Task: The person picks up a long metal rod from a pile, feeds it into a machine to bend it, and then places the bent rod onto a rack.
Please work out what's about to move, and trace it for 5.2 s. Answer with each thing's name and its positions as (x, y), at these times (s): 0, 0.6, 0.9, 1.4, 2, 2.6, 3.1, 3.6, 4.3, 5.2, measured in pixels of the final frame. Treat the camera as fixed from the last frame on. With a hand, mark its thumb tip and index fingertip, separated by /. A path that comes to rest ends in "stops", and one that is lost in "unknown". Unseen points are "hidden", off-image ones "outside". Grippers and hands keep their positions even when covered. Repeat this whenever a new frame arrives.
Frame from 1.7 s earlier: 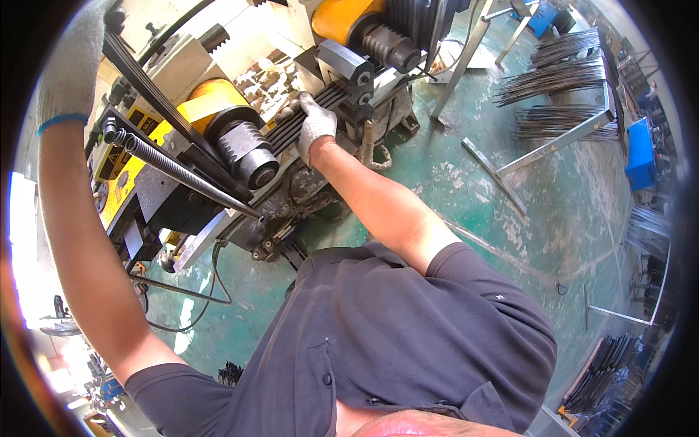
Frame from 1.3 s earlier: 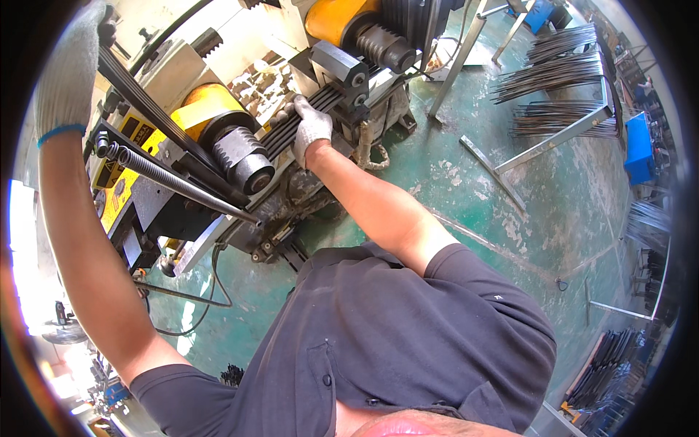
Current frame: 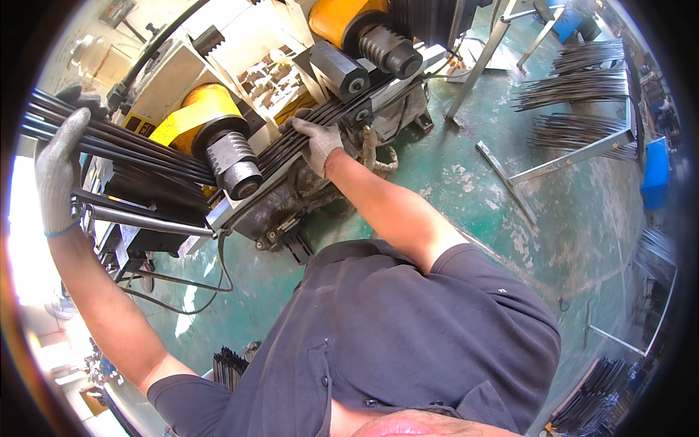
bundle of dark metal rods: (321, 118) (321, 118) (339, 123) (549, 166) (633, 167) (625, 138) hidden hidden hidden hidden
left hand: (80, 110)/(87, 104) (74, 141)/(77, 123) (64, 220)/(65, 189) (261, 262)/(256, 242) (534, 212)/(532, 206) (536, 232)/(530, 227) (432, 358)/(424, 355) (338, 430)/(332, 430) outside outside
right hand: (298, 119)/(294, 117) (291, 131)/(289, 128) (301, 142)/(301, 139) (521, 161)/(516, 166) (631, 159)/(631, 165) (622, 140)/(629, 141) (499, 186)/(497, 181) (406, 235)/(409, 228) (265, 389)/(245, 380) (261, 387)/(253, 382)

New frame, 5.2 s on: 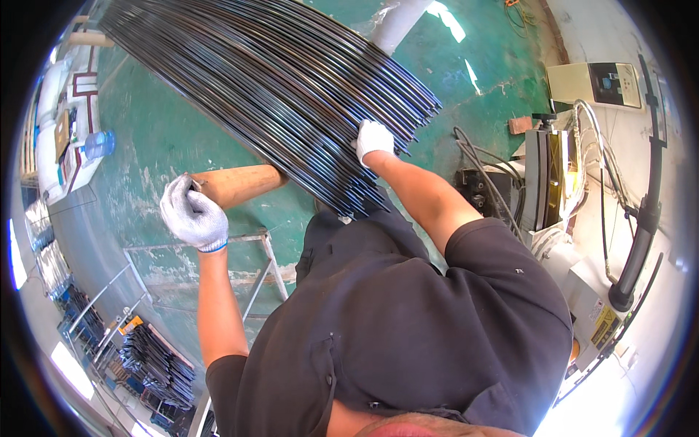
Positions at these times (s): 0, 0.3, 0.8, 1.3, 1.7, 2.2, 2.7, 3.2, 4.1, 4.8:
bundle of dark metal rods: hidden (276, 73) (269, 82) (254, 89) (294, 141) (366, 254) (433, 334) (493, 358) (530, 353) (526, 357)
left hand: (190, 190)/(188, 180) (190, 193)/(189, 182) (193, 199)/(189, 184) (260, 244)/(259, 238) (294, 185)/(297, 185) (316, 177)/(316, 183) (382, 245)/(383, 244) (526, 332)/(533, 328) (575, 253)/(578, 253) (577, 243)/(576, 248)
right hand: (353, 143)/(365, 131) (357, 144)/(364, 134) (346, 137)/(346, 142) (331, 152)/(343, 154) (393, 258)/(409, 251) (411, 304)/(419, 309) (460, 362)/(460, 361) (483, 365)/(484, 361) (520, 369)/(521, 366) (524, 367)/(521, 359)

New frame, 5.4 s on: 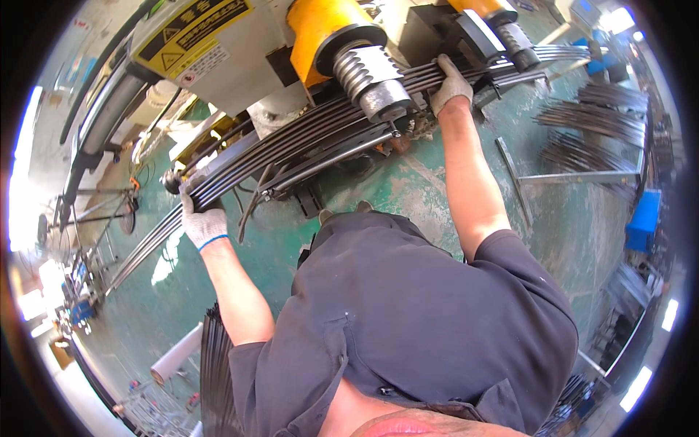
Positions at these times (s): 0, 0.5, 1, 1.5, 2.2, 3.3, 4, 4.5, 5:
bundle of dark metal rods: (413, 81) (348, 111) (320, 126) (305, 143) (262, 163) (407, 112) (407, 112) (400, 69) (384, 67)
left hand: (182, 194)/(189, 181) (221, 171)/(227, 162) (149, 250)/(154, 237) (116, 292)/(122, 285) (119, 286)/(121, 279) (180, 263)/(190, 255) (276, 180)/(282, 172) (268, 195)/(277, 191) (197, 218)/(209, 203)
right hand: (443, 55)/(440, 57) (435, 60)/(436, 64) (462, 81)/(451, 83) (434, 197)/(428, 200) (374, 189)/(375, 190) (412, 180)/(416, 185) (429, 132)/(428, 131) (442, 47)/(435, 49) (430, 43)/(426, 46)

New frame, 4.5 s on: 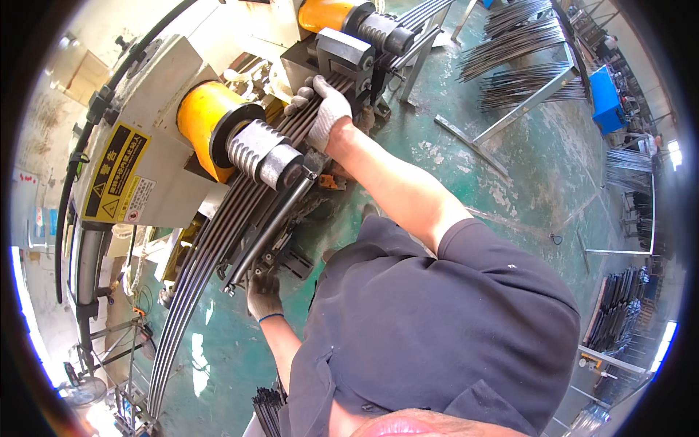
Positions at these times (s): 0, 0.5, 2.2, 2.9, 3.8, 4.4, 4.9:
bundle of dark metal rods: (308, 113) (293, 119) (295, 121) (296, 122) (301, 129) (295, 138) (295, 138)
left hand: (252, 280)/(257, 273) (198, 327)/(202, 310) (107, 56)/(119, 30) (110, 11)/(111, 14) (56, 108)/(64, 98) (58, 133)/(63, 118) (67, 123)/(64, 115)
right hand: (321, 79)/(315, 85) (310, 81)/(307, 87) (305, 87)/(302, 91) (302, 87)/(298, 91) (301, 106)/(301, 104) (298, 116)/(295, 115) (298, 115)/(294, 114)

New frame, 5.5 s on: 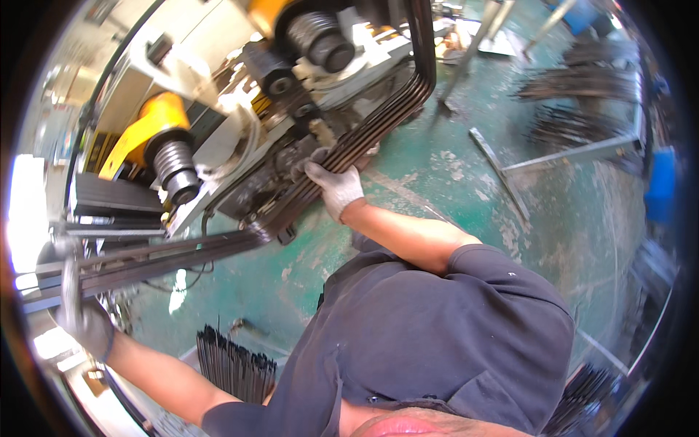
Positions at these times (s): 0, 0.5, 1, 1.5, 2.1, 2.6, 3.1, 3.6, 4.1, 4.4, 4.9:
bundle of dark metal rods: (339, 160) (604, 200) (631, 159) (651, 129) hidden hidden hidden hidden hidden hidden hidden
left hand: (73, 272)/(67, 249) (369, 237)/(380, 228) (536, 201)/(535, 193) (521, 211)/(516, 208) (382, 335)/(378, 331) (331, 363)/(328, 360) (293, 376)/(291, 374) (280, 405)/(279, 403) (262, 392)/(262, 390) (254, 394)/(255, 392) (253, 388)/(253, 386)
right hand: (312, 165)/(317, 161) (582, 179)/(575, 183) (631, 154)/(632, 159) (639, 138)/(646, 139) (456, 188)/(454, 181) (357, 231)/(357, 225) (245, 333)/(236, 324) (232, 365)/(213, 355) (235, 359)/(232, 354) (227, 366)/(224, 357) (225, 370)/(224, 361)

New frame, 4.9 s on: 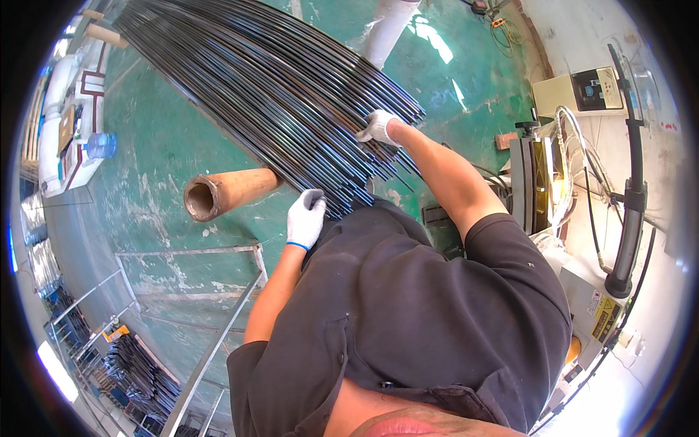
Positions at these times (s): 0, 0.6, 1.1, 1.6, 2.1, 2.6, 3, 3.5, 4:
bundle of dark metal rods: (282, 76) (286, 88) (357, 220) (405, 291) (472, 340) (509, 363) (526, 359) stops
left hand: (322, 200)/(322, 195) (320, 181)/(323, 177) (299, 128)/(304, 139) (347, 183)/(346, 189) (507, 326)/(513, 325) (531, 341)/(542, 336) (590, 260)/(591, 260) (569, 239)/(565, 232) (563, 244)/(561, 242)
right hand: (356, 140)/(363, 133) (342, 155)/(366, 161) (438, 324)/(447, 327) (437, 329)/(437, 330) (454, 363)/(460, 353) (498, 379)/(498, 375) (507, 378)/(506, 374) (519, 369)/(514, 367) (523, 371)/(515, 366)

